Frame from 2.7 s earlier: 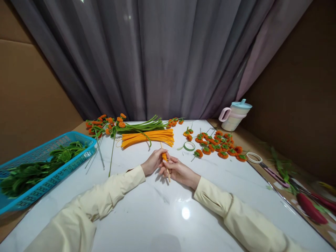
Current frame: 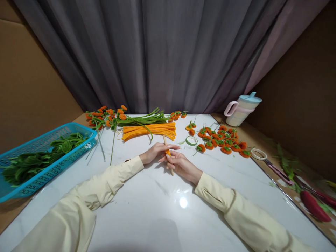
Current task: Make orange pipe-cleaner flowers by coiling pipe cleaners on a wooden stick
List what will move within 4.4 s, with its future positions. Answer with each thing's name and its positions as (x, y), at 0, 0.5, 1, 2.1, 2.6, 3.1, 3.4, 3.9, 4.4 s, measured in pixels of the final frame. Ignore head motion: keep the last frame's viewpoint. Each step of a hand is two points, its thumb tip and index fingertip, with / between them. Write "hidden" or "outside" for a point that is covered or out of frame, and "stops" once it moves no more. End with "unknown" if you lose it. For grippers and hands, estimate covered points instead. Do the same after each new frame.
wooden stick with coiled orange pipe cleaner: (169, 155) (169, 156) (168, 153) (168, 149) (168, 150) (168, 151) (170, 152) (171, 154) (172, 155)
white tape roll: (259, 153) (259, 153) (259, 153) hidden (250, 150) (176, 133) (165, 139) (164, 142) hidden
left hand: (172, 147)/(179, 149) (172, 148)/(178, 152) (171, 142)/(176, 152) (165, 136)/(171, 144) (166, 139)/(170, 147) (168, 140)/(172, 147) (168, 141)/(174, 147) (169, 149)/(174, 148) (167, 149)/(171, 146)
right hand: (166, 157)/(164, 156) (166, 158)/(164, 163) (167, 153)/(163, 157) unknown

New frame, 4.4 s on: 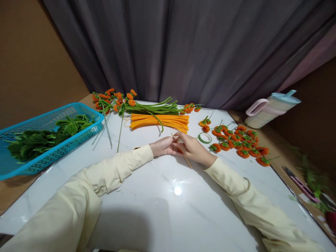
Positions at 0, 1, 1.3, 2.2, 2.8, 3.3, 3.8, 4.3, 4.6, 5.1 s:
wooden stick with coiled orange pipe cleaner: (183, 151) (178, 145) (177, 145) (181, 147) (178, 145) (179, 145) (181, 146) (183, 146) (184, 148) (184, 150)
white tape roll: hidden hidden hidden (183, 143) hidden hidden hidden (194, 139) stops
left hand: (178, 143)/(183, 142) (179, 144)/(186, 145) (178, 144)/(183, 144) (181, 140)/(187, 144) (178, 141)/(182, 144) (178, 142)/(183, 142) (179, 141)/(182, 144) (179, 136)/(188, 144) (181, 138)/(189, 145) (182, 138)/(188, 149)
right hand: (175, 144)/(172, 138) (177, 140)/(175, 136) (176, 140)/(175, 138) (183, 137)/(184, 134) (177, 141)/(175, 140) (175, 142)/(173, 143) (177, 142)/(174, 137) (197, 128)/(197, 130) (196, 130)/(196, 131) (191, 130)/(192, 132)

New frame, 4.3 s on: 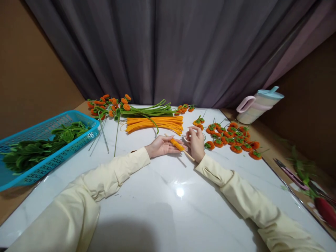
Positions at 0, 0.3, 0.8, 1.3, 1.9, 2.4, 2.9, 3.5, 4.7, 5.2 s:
wooden stick with coiled orange pipe cleaner: (178, 146) (179, 148) (179, 150) (179, 154) (178, 157) (180, 159) (179, 159) (180, 156) (178, 161) (180, 160)
white tape roll: (188, 138) (189, 137) (187, 137) (181, 144) (177, 145) (176, 146) (178, 146) (181, 146) hidden (184, 147)
left hand: (174, 137)/(183, 143) (175, 138)/(184, 144) (177, 138)/(182, 148) (180, 142)/(184, 149) (179, 147)/(183, 151) (179, 151)/(182, 153) (177, 152)/(175, 151) (180, 146)/(183, 152) (174, 152)/(176, 154) (180, 150)/(181, 155)
right hand: (190, 128)/(190, 129) (190, 129)/(190, 130) (184, 130)/(185, 132) (179, 138)/(178, 136) (177, 143)/(173, 141) (174, 145)/(171, 142) (170, 152)/(170, 153) (182, 136)/(182, 134) (176, 151)/(170, 150) (187, 138)/(184, 136)

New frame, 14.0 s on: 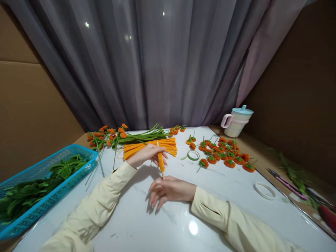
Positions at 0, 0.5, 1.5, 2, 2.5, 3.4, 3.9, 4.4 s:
wooden stick with coiled orange pipe cleaner: (161, 161) (167, 171) (167, 175) stops
left hand: (168, 147)/(167, 158) (175, 156)/(177, 165) (180, 163)/(183, 172) (179, 167)/(182, 177) (177, 174)/(181, 177) (174, 174)/(180, 178) (174, 175)/(179, 181) (173, 176)/(177, 182)
right hand: (157, 180)/(150, 192) (157, 177)/(155, 201) (156, 180)/(162, 202) (157, 182)/(169, 198) (157, 183)/(168, 198) (161, 188)/(168, 199) stops

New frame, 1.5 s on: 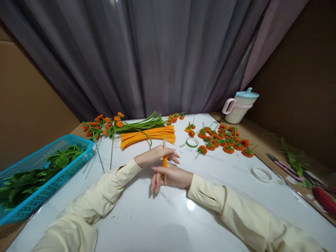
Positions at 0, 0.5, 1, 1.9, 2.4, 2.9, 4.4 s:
left hand: (178, 150)/(181, 159) (177, 154)/(180, 164) (174, 161)/(179, 164) (172, 161)/(178, 164) (172, 161)/(177, 167) (171, 162)/(175, 168) (175, 161)/(173, 171)
right hand: (153, 167)/(160, 187) (154, 169)/(166, 183) (154, 170)/(166, 183) (159, 175)/(166, 184) (158, 175)/(165, 184) (158, 176)/(164, 185) (154, 175)/(164, 187)

